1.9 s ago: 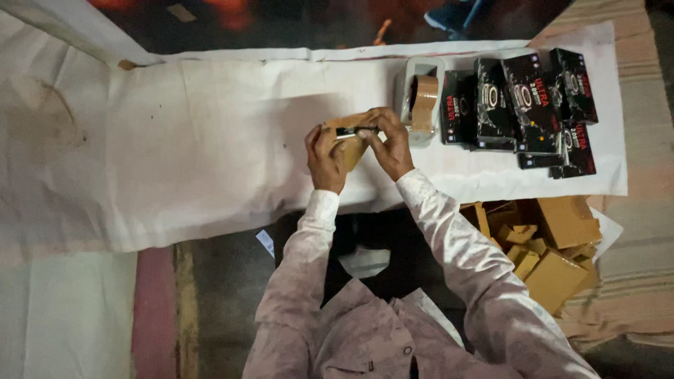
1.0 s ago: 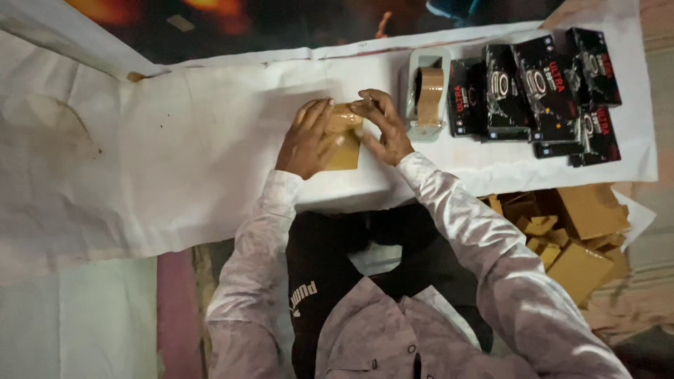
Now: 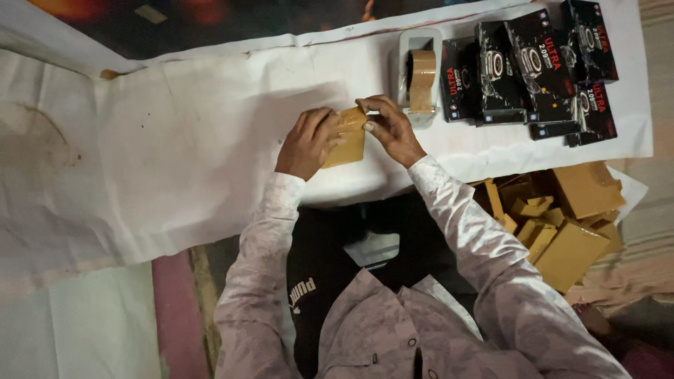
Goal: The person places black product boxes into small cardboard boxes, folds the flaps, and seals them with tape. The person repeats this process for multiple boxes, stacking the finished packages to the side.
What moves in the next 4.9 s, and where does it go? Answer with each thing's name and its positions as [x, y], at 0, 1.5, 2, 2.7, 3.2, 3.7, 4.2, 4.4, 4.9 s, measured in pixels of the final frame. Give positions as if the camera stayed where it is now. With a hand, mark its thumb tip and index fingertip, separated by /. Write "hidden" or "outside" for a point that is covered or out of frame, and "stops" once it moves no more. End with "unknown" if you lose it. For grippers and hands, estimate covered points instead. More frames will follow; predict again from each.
small brown cardboard box: [342, 138] [349, 151] [354, 158] [346, 174] [368, 154] stops
grey dispenser with brown tape: [420, 77] [420, 77] [420, 77] [420, 77] [420, 77] [420, 77] [416, 91] [409, 70] [411, 64]
left hand: [338, 141]/[336, 112] [338, 117]/[339, 111] [340, 129]/[349, 112] [374, 178]/[338, 130] [386, 168]/[370, 117] [400, 180]/[363, 121] [401, 175]/[365, 119] stops
right hand: [365, 126]/[358, 102] [360, 124]/[363, 110] [367, 119]/[366, 103] [343, 133]/[345, 127] [432, 104]/[438, 110] [430, 94]/[427, 96] [432, 111]/[426, 109] [433, 107]/[429, 106] [417, 116]/[419, 121]

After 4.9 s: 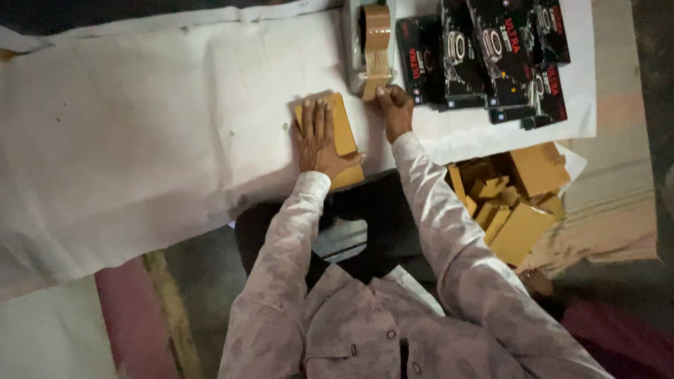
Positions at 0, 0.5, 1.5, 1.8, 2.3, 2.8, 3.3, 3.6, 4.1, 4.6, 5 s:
small brown cardboard box: [330, 142] [331, 146] [346, 145] [344, 143] [342, 146] [339, 150] [339, 148] [339, 147] [330, 147] [320, 147] [314, 149]
strip of brown tape: [375, 87] [336, 114] [330, 103] [329, 99] [330, 109] [317, 103] hidden hidden hidden hidden hidden
left hand: [362, 160]/[326, 106] [352, 144]/[318, 112] [345, 137]/[328, 125] [347, 139]/[319, 108] [340, 140]/[333, 118] [339, 145]/[326, 118] [343, 142]/[327, 119] [335, 140]/[319, 120] [332, 139]/[319, 107] [289, 128]/[260, 112] [335, 159]/[277, 127]
right hand: [378, 97]/[380, 102] [345, 112]/[348, 122] [342, 113]/[346, 100] [332, 100]/[349, 110] [340, 120]/[351, 112] [332, 128]/[323, 113] [325, 113]/[318, 102] [320, 109]/[322, 105] [347, 161]/[362, 141] [363, 153]/[373, 142] [349, 148]/[353, 132]

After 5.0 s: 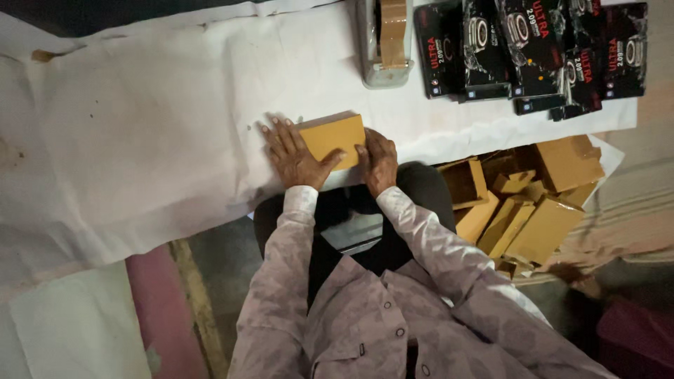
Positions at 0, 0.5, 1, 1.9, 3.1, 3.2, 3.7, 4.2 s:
small brown cardboard box: [324, 144] [321, 134] [308, 113] [322, 127] [324, 121] [327, 124] [321, 116] [309, 92]
left hand: [345, 155]/[287, 121] [330, 165]/[308, 115] [297, 124]/[264, 97] [298, 117]/[277, 102] [309, 115]/[296, 97] [307, 121]/[297, 100] [308, 117]/[294, 94] [311, 118]/[289, 68]
right hand: [359, 144]/[365, 127] [359, 153]/[358, 118] [348, 104]/[347, 79] [338, 127]/[350, 96] [323, 102]/[335, 86] [306, 119]/[309, 96] [323, 119]/[337, 89] [317, 130]/[301, 71]

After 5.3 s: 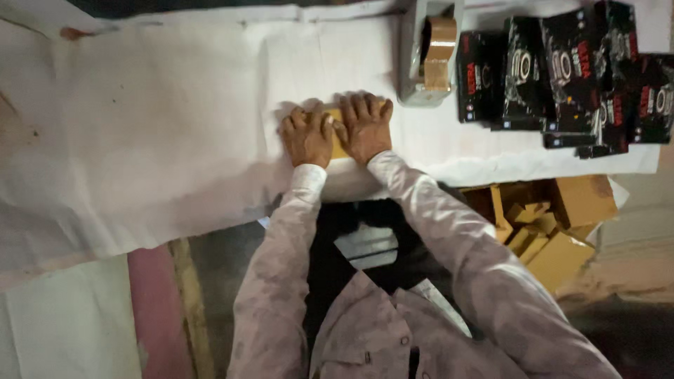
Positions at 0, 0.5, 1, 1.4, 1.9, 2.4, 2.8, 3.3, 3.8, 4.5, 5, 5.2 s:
small brown cardboard box: [336, 131] [341, 130] [476, 169] [603, 248] [579, 235] stops
small brown cardboard box: [483, 208] [483, 208] [483, 208] [483, 208] [483, 208] [483, 208] [470, 195] [532, 148] [347, 78] [337, 93] [331, 102] [337, 106]
black ULTRA product box: [570, 60] [570, 60] [570, 60] [570, 60] [570, 60] [570, 60] [570, 60] [570, 60] [570, 60] [483, 57] [366, 92] [357, 105]
left hand: [330, 118]/[318, 103] [323, 116]/[314, 113] [320, 156]/[314, 140] [309, 174]/[310, 171] [305, 177]/[304, 175] [307, 179]/[306, 177] [314, 179]/[313, 173] [315, 178]/[313, 174] [301, 177]/[300, 173] [325, 109]/[293, 88] [329, 117]/[291, 86] [311, 105]/[293, 83]
right hand: [333, 121]/[346, 94] [354, 120]/[385, 98] [535, 195]/[557, 189] [608, 261]/[618, 265] [564, 155]/[565, 147] [448, 166]/[446, 159] [499, 187]/[497, 193] [585, 200]/[588, 199] [475, 68]/[490, 59] [484, 110]/[529, 53] [402, 119]/[402, 51] [395, 125]/[395, 62]

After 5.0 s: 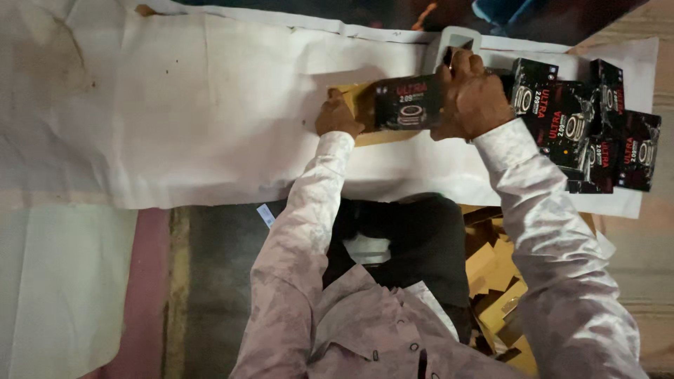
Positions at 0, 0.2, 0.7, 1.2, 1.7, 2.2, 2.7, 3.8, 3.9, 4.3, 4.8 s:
small brown cardboard box: [363, 114] [368, 119] [369, 112] [362, 117] [366, 110] [378, 84] [379, 97] [379, 116] [376, 120] stops
black ULTRA product box: [409, 103] [394, 115] [363, 115] [363, 115] [363, 115] [378, 83] [380, 92] hidden hidden hidden hidden
left hand: [360, 127]/[331, 93] [346, 113]/[332, 91] [339, 114]/[326, 103] [340, 119]/[323, 107] [373, 139]/[347, 97] [385, 110]/[369, 43] [397, 121]/[373, 64] [398, 147]/[389, 98] [406, 156]/[395, 101] [423, 146]/[438, 103] [425, 144]/[434, 106]
right hand: [436, 133]/[447, 72] [426, 139]/[436, 83] [396, 119]/[402, 107] [390, 118]/[403, 111] [393, 106]/[405, 115] [402, 114]/[413, 116] [409, 111]/[411, 109] [411, 124]/[425, 128] [422, 127]/[427, 130] [459, 90]/[464, 93] [453, 105]/[454, 108]

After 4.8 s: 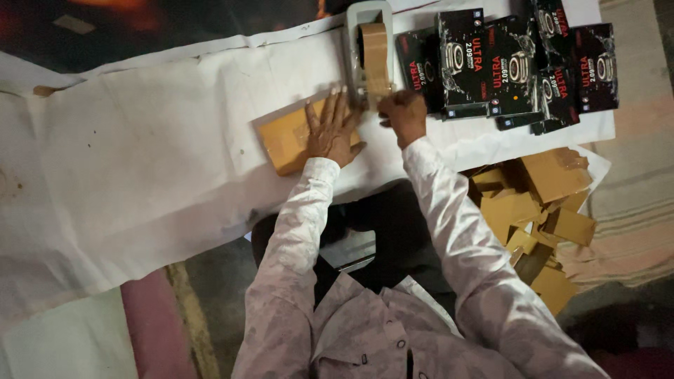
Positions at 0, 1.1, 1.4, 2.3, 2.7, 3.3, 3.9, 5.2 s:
small brown cardboard box: [307, 135] [302, 140] [310, 141] [318, 142] [311, 142] [308, 140] [309, 129] [310, 151]
strip of brown tape: [377, 95] [347, 133] [320, 134] [320, 140] hidden hidden hidden hidden
left hand: [364, 146]/[360, 105] [343, 166]/[289, 122] [324, 173]/[294, 123] [327, 170]/[284, 121] [323, 171]/[282, 128] [320, 170]/[280, 124] [334, 157]/[299, 111] [295, 114]/[267, 107]
right hand: [381, 97]/[383, 100] [353, 147]/[355, 148] [330, 139]/[337, 112] [346, 149]/[375, 127] [301, 152]/[311, 111] [304, 135]/[315, 103] [338, 162]/[350, 137] [332, 152]/[351, 125]

